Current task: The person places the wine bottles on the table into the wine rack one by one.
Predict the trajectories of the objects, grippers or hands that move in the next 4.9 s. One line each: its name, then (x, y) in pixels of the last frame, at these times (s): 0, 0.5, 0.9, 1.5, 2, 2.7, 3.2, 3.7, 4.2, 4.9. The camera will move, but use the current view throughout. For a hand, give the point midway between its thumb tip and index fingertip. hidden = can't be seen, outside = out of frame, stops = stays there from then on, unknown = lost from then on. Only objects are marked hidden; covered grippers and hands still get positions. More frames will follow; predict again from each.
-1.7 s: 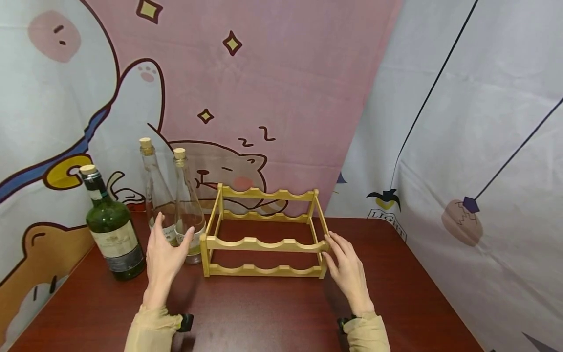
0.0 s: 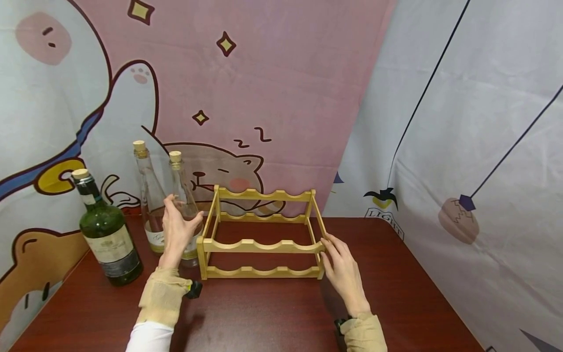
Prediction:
clear wine bottle with white and gold label: (184, 213) (185, 214) (184, 215) (185, 212) (185, 211) (190, 213) (194, 222) (204, 231) (218, 236) (232, 240)
left hand: (189, 205) (191, 206) (190, 209) (189, 209) (191, 206) (198, 209) (209, 217) (226, 222) (242, 231) (256, 232)
right hand: (325, 248) (325, 247) (325, 247) (325, 247) (325, 247) (325, 247) (320, 246) (315, 245) (310, 246) (305, 248)

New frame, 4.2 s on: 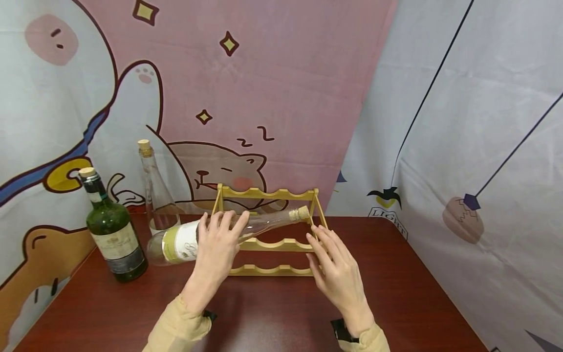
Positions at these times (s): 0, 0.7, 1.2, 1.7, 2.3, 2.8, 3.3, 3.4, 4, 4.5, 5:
clear wine bottle with white and gold label: (221, 234) (234, 238) (244, 240) (250, 245) (255, 246) (257, 243) (258, 241) (258, 241) (260, 240) (261, 238) (263, 233)
left hand: (245, 230) (258, 231) (270, 239) (283, 250) (289, 255) (294, 259) (294, 259) (293, 259) (292, 255) (292, 253) (290, 250)
right hand: (311, 245) (307, 246) (305, 245) (311, 253) (310, 269) (302, 284) (299, 286) (298, 288) (304, 285) stops

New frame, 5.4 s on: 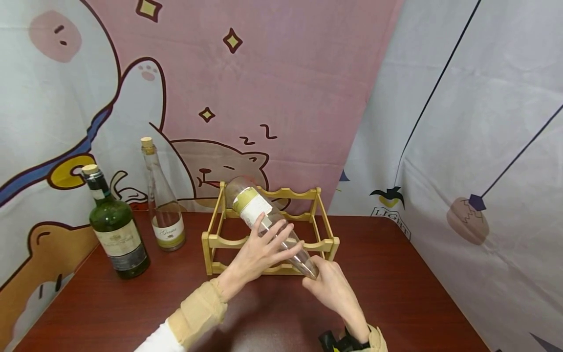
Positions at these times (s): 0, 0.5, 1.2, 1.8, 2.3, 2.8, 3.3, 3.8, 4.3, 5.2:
clear wine bottle with white and gold label: (272, 226) (290, 213) (307, 213) (313, 213) (312, 213) (309, 214) stops
left hand: (291, 246) (285, 237) (267, 239) (260, 242) stops
right hand: (310, 278) (315, 267) (319, 262) (322, 256) (319, 254) (322, 249) (320, 248) (318, 246) stops

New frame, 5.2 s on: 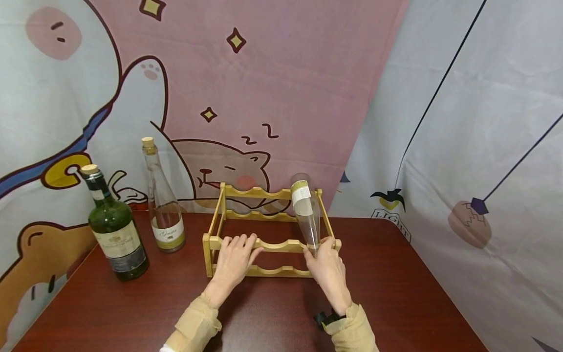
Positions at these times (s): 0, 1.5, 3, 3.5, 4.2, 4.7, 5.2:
right hand: (317, 248) (317, 260) stops

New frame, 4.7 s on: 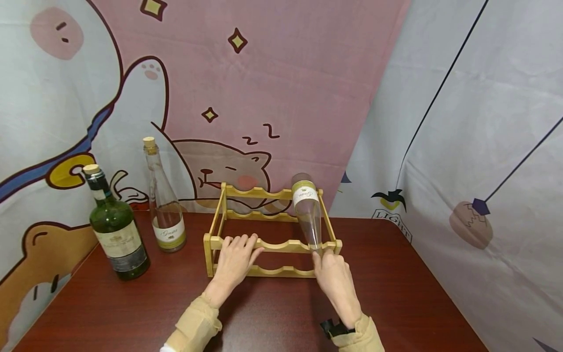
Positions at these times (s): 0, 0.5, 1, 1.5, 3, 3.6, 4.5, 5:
right hand: (322, 260) (322, 261) (322, 261) (322, 261) (336, 241) stops

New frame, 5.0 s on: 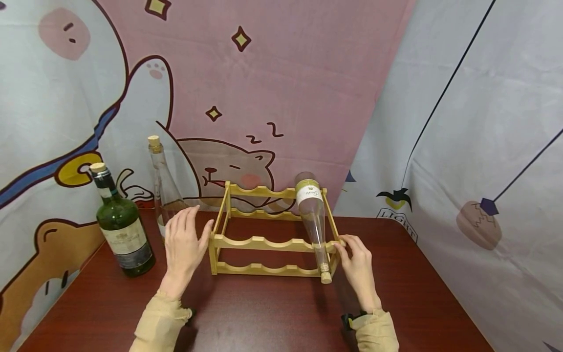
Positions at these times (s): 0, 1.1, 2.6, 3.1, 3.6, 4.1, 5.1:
green wine bottle with cream label: (121, 224) (121, 224) (120, 225) (122, 225) (125, 225) (127, 224) (135, 216)
left hand: (206, 214) (130, 203) (121, 214) (122, 214) (126, 215) (127, 215) (137, 209)

